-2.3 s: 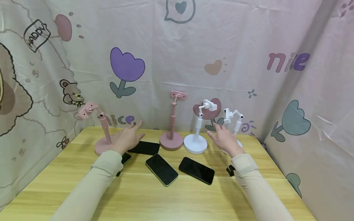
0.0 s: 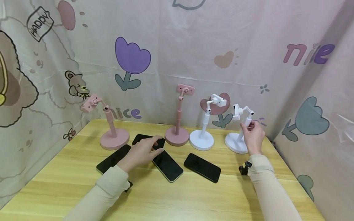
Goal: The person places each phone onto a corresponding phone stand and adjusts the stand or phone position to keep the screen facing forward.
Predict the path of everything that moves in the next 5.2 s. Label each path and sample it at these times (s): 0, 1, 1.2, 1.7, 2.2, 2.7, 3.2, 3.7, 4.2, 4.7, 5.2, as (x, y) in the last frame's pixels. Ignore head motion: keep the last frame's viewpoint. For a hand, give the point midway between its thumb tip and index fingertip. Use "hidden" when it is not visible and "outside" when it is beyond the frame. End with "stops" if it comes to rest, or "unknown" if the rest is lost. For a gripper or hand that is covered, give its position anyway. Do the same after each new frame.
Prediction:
white phone stand: (244, 129) (242, 133) (242, 135) (243, 138) (242, 139) (238, 140) (235, 140) (232, 141) (229, 142) (223, 145) (214, 151)
left hand: (159, 145) (160, 148) (160, 148) (160, 150) (161, 152) (161, 153) (161, 154) (163, 157) (166, 160) stops
right hand: (244, 123) (243, 127) (244, 129) (245, 132) (243, 133) (239, 133) (235, 133) (233, 133) (230, 133) (223, 135) (212, 142)

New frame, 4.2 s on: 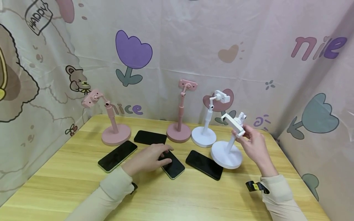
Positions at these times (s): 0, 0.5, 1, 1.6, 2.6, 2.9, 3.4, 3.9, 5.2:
white phone stand: (232, 140) (227, 143) (217, 150) (209, 157) (197, 170) (196, 170) (195, 170) (194, 169) (196, 166)
right hand: (233, 131) (226, 133) (215, 140) (205, 148) (194, 163) (193, 163) (192, 162) (192, 161) (206, 154)

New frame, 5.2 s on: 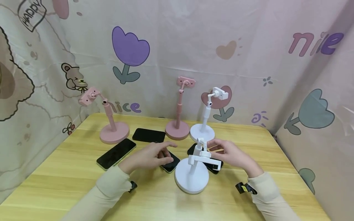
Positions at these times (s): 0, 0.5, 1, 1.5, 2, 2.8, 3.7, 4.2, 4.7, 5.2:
black smartphone: (205, 160) (205, 160) (205, 160) (206, 159) (214, 163) (217, 165) (217, 166) (219, 166) (220, 167) (224, 167)
left hand: (172, 155) (176, 157) (183, 161) (186, 163) (188, 166) (189, 165) (191, 163) stops
right hand: (205, 151) (203, 156) (203, 160) (204, 161) (211, 166) stops

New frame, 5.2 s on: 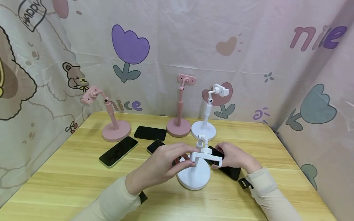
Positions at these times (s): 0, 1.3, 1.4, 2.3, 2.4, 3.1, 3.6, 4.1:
black smartphone: (223, 163) (222, 150) (223, 149) (237, 133) (239, 132) (250, 127) (256, 128) (261, 132)
right hand: (210, 161) (216, 146) (217, 144) (234, 127) (237, 127) (250, 121) (255, 121) (259, 123)

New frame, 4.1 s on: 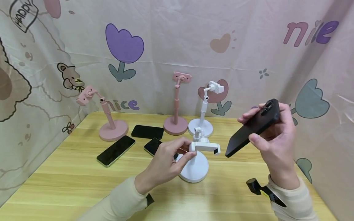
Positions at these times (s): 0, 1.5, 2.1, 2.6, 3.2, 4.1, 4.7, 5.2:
black smartphone: (253, 128) (238, 132) (240, 129) (236, 129) (236, 130) (237, 132) (235, 133) (233, 132)
left hand: (192, 154) (193, 154) (192, 150) (192, 148) (193, 148) (193, 148) (196, 145) (195, 143)
right hand: (252, 119) (236, 120) (238, 120) (237, 121) (237, 124) (236, 129) (233, 130) (228, 131)

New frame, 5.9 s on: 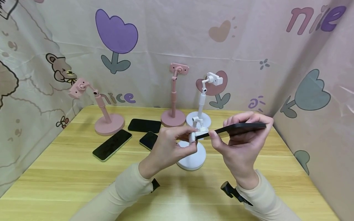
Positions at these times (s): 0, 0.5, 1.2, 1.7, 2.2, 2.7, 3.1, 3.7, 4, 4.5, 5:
black smartphone: (231, 130) (230, 130) (228, 128) (226, 128) (224, 128) (219, 129) (218, 128) (216, 130) (216, 132) (214, 133) (213, 134)
right hand: (225, 128) (222, 127) (220, 127) (217, 127) (216, 126) (209, 127) (208, 126) (225, 126) (224, 128) (222, 129) (218, 128)

